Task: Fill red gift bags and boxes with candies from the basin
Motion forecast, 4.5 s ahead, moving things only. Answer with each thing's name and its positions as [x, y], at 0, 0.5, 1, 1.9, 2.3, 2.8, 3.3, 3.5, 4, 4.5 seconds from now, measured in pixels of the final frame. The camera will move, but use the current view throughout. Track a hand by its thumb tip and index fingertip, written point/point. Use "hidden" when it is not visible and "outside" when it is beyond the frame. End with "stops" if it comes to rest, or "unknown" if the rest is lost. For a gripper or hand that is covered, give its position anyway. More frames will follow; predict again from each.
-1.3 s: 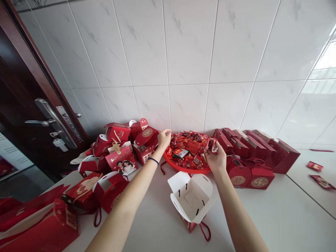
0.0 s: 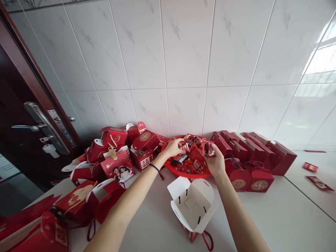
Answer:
bunch of red candy packets: [209, 149] [201, 150] [196, 156] [199, 153] [196, 155] [197, 155] [200, 155] [199, 167] [199, 170] [192, 173]
red and white candy packets: [184, 146] [183, 150] [176, 158] [175, 161] [173, 161] [171, 162] [174, 161] [165, 155] [170, 164] [177, 162]
dark red candy packet: hidden hidden hidden hidden hidden hidden hidden [188, 183] [181, 216] [181, 216]
left hand: [184, 151]/[186, 143] [187, 154]/[186, 146] [186, 162]/[179, 151] [186, 162]/[177, 156] [185, 161]/[175, 156] [185, 161]/[174, 158] [187, 163]/[177, 157] [178, 155]/[169, 150] [175, 154]/[174, 153] [188, 166]/[182, 157]
right hand: [211, 144]/[211, 145] [200, 146]/[198, 146] [191, 158]/[191, 154] [190, 156]/[196, 150] [187, 156]/[192, 151] [187, 157]/[195, 150] [190, 156]/[195, 151] [189, 171]/[190, 170] [190, 162]/[195, 168] [188, 164]/[188, 165]

